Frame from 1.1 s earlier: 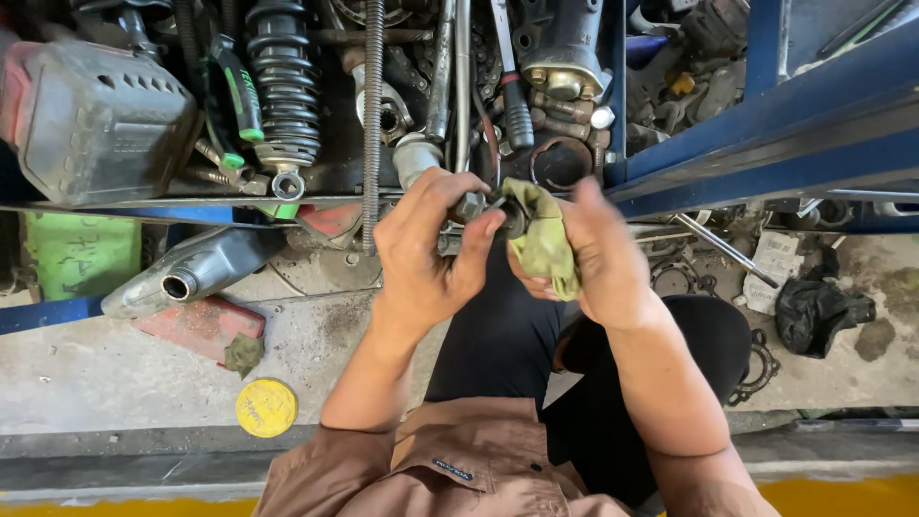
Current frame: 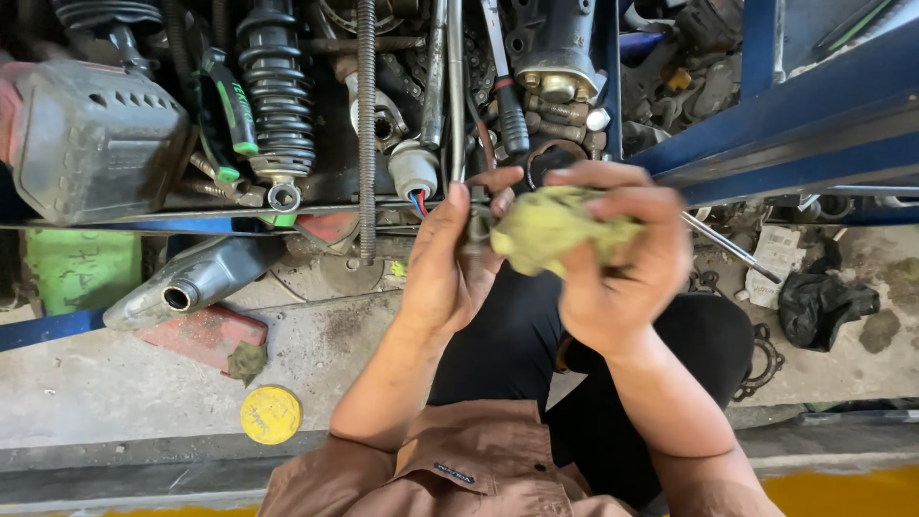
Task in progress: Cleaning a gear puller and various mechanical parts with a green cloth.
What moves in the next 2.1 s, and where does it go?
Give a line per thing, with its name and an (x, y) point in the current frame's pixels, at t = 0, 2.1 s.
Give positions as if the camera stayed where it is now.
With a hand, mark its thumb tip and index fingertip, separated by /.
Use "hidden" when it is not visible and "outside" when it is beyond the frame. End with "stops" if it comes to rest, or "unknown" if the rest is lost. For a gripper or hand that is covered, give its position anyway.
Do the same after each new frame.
left hand: (454, 186)/(512, 173) (632, 152)/(651, 67)
right hand: (551, 237)/(587, 202) outside

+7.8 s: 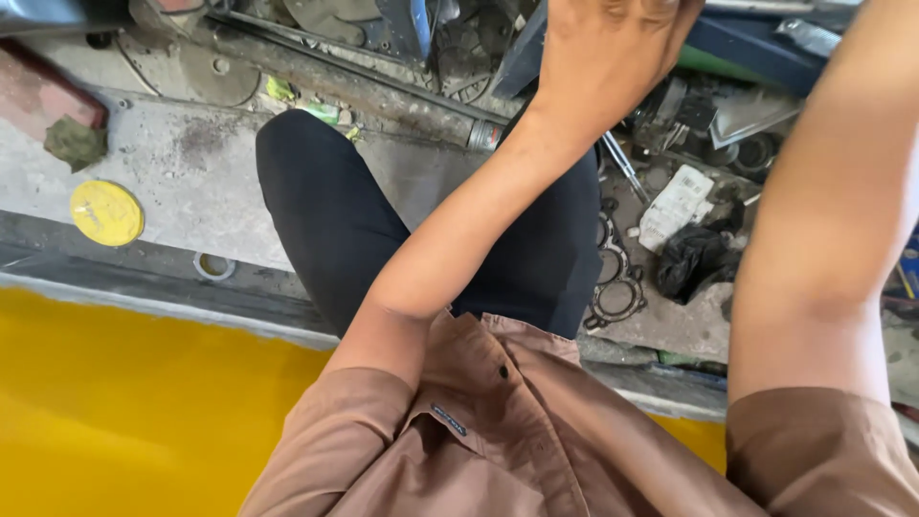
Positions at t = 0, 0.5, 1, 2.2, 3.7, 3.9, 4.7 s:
light green cloth: hidden hidden hidden (167, 285) outside outside hidden
steel hammer with black handle: hidden hidden (859, 208) (254, 317) outside outside outside

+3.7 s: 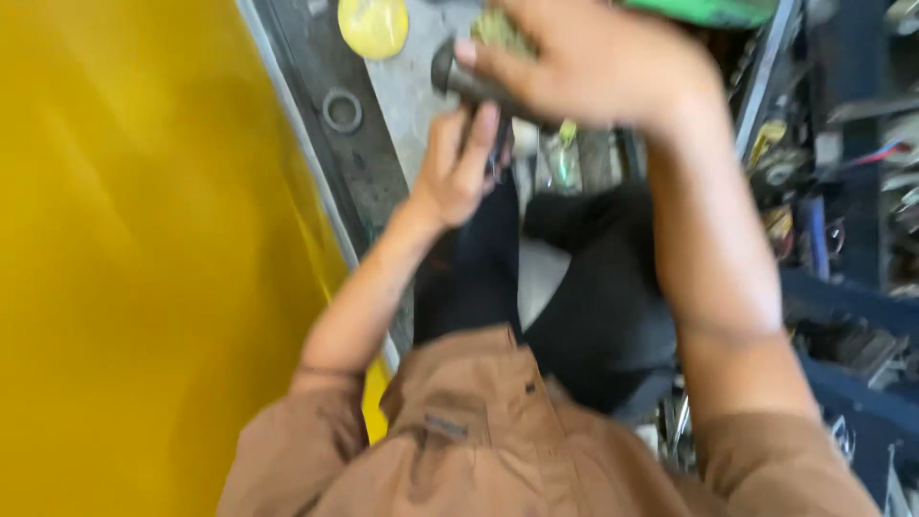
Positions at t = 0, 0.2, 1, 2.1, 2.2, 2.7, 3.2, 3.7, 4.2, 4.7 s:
light green cloth: (501, 32) (457, 12) hidden (357, 84) (369, 90) (391, 152) (338, 111) (405, 135) (373, 12) (336, 80)
steel hammer with black handle: (492, 129) (471, 113) (384, 58) (373, 153) (376, 156) (344, 192) (406, 186) (408, 174) (357, 151) (395, 138)
left hand: (489, 111)/(500, 153) (466, 98)/(474, 127) (403, 53)/(394, 75) (398, 166)/(386, 149) (397, 173)/(388, 158) (374, 209)/(385, 190) (414, 209)/(407, 183) (438, 176)/(414, 171) (390, 179)/(363, 135) (353, 116)/(407, 148)
right hand: (469, 37)/(488, 8) (417, 39)/(443, 44) (354, 7)/(345, 2) (342, 97)/(315, 75) (375, 105)/(333, 88) (416, 158)/(377, 154) (354, 131)/(315, 128) (413, 167)/(383, 160) (365, 33)/(351, 2) (360, 91)/(328, 79)

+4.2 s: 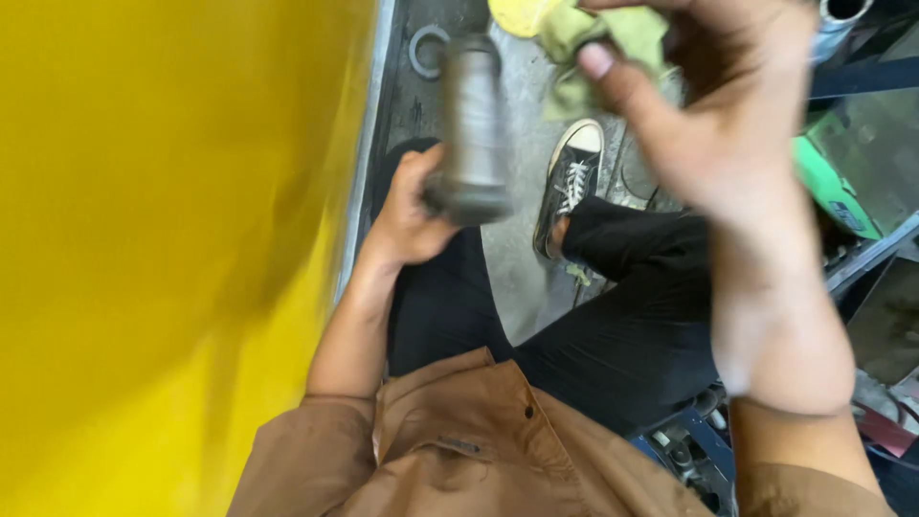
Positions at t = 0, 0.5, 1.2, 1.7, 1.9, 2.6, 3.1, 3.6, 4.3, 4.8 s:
light green cloth: (603, 50) (484, 69) (477, 122) (529, 39) (481, 37) (462, 56) (484, 56) (494, 51) (488, 49) (477, 78)
steel hammer with black handle: (459, 158) (488, 148) (468, 145) (475, 150) (464, 136) (477, 142) stops
left hand: (476, 211)/(475, 145) (461, 99)/(495, 167) (442, 94)/(472, 151) (451, 104)/(478, 163) (440, 95)/(469, 157) (456, 105)/(485, 161) (443, 99)/(482, 150) (443, 96)/(489, 146) (460, 114)/(486, 141) (469, 112)/(486, 140)
right hand: (576, 65)/(588, 23) (498, 94)/(478, 64) (491, 144)/(466, 126) (523, 55)/(507, 24) (474, 88)/(468, 41) (491, 56)/(474, 30) (497, 62)/(485, 40) (509, 53)/(505, 31) (496, 51)/(494, 35) (490, 74)/(487, 47)

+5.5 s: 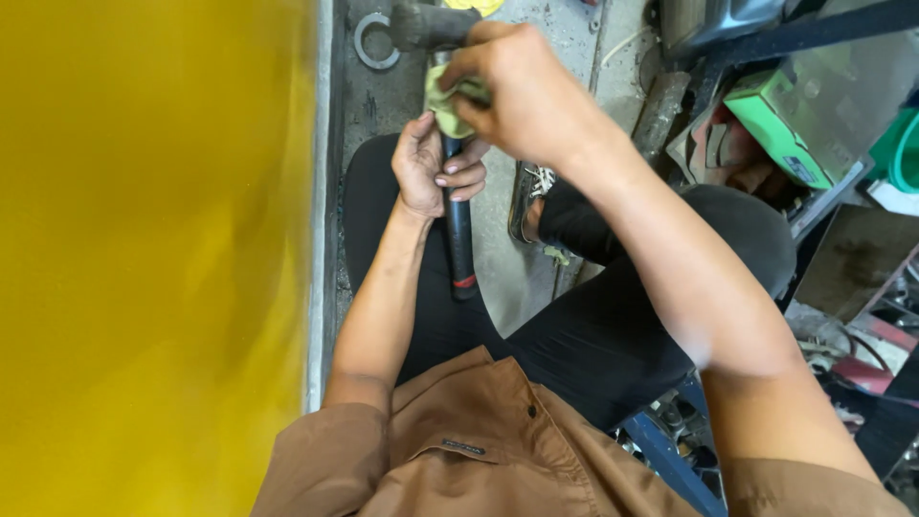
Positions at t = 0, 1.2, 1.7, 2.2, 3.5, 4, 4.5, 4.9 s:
light green cloth: (451, 101) (440, 71) (428, 51) hidden hidden (419, 44) (414, 52) (420, 39)
steel hammer with black handle: (452, 146) (437, 134) (454, 139) (450, 131) (453, 100) (466, 175) (470, 146) (472, 141)
left hand: (425, 109)/(475, 121) (402, 93)/(448, 137) (427, 96)/(464, 148) (422, 101)/(457, 129) (444, 101)/(470, 123) (443, 103)/(472, 86) (443, 101)/(471, 154) (444, 91)/(485, 139)
right hand: (459, 101)/(443, 78) (462, 72)/(445, 46) (449, 40)/(450, 19) unknown

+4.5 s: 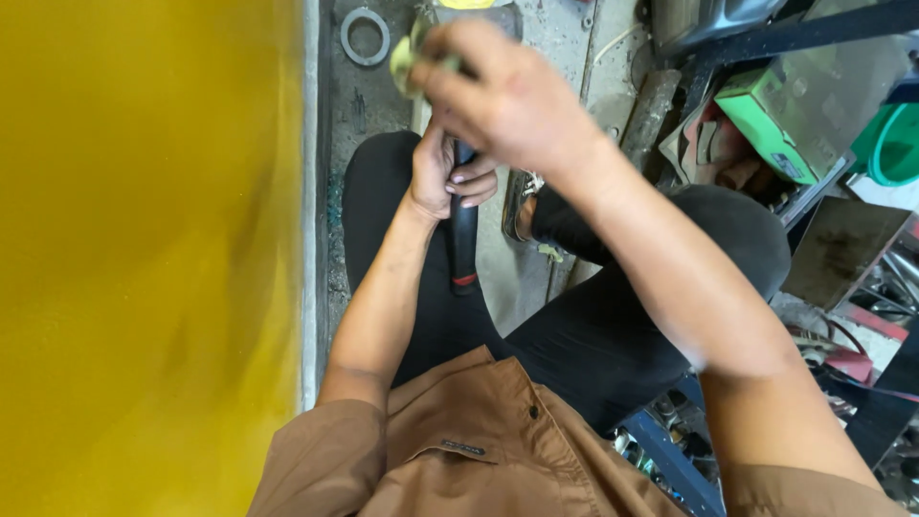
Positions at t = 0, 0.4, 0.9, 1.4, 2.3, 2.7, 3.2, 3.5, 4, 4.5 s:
light green cloth: (411, 60) (417, 47) (432, 38) (451, 15) (443, 4) (462, 4) (408, 74) (443, 13) (439, 10) (445, 21)
steel hammer with black handle: (464, 151) (466, 146) (451, 135) (454, 129) (451, 132) (469, 134) (458, 146) (464, 133) (459, 132) (459, 145)
left hand: (435, 105)/(465, 159) (437, 95)/(480, 145) (426, 91)/(455, 145) (430, 85)/(460, 142) (425, 86)/(455, 144) (447, 100)/(479, 153) (428, 119)/(490, 139) (438, 107)/(479, 148) (430, 106)/(472, 147) (424, 108)/(463, 170)
right hand: (440, 111)/(421, 84) (461, 91)/(443, 47) (465, 76)/(446, 28) (482, 49)/(476, 5) (489, 33)/outside (504, 12)/(505, 1) (461, 72)/(415, 44) (481, 29)/outside (483, 36)/outside outside

